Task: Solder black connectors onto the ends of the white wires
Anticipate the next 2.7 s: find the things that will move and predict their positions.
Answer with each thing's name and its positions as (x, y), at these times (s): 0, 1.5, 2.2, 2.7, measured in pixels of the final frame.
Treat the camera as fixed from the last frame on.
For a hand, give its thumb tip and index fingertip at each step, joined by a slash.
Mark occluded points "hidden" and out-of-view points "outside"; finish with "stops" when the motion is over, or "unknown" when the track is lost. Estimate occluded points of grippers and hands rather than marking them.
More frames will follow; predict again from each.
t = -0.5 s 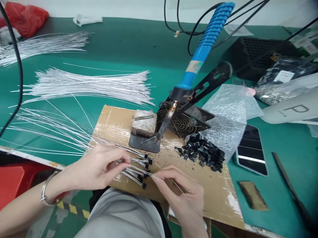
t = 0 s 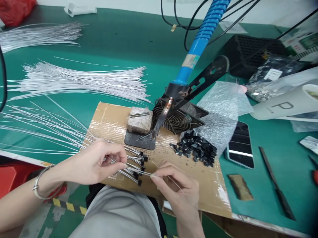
white wire pair: (115, 163) (120, 153) (122, 155) (122, 156)
thin solder wire: (176, 184) (172, 168) (176, 176) (178, 176)
left hand: (125, 164)/(120, 170) (148, 160)/(143, 166) (147, 158)/(144, 165) (147, 161)/(144, 169)
right hand: (151, 172)/(153, 180) (178, 163)/(157, 163) (154, 161)/(149, 162) (154, 163)/(150, 169)

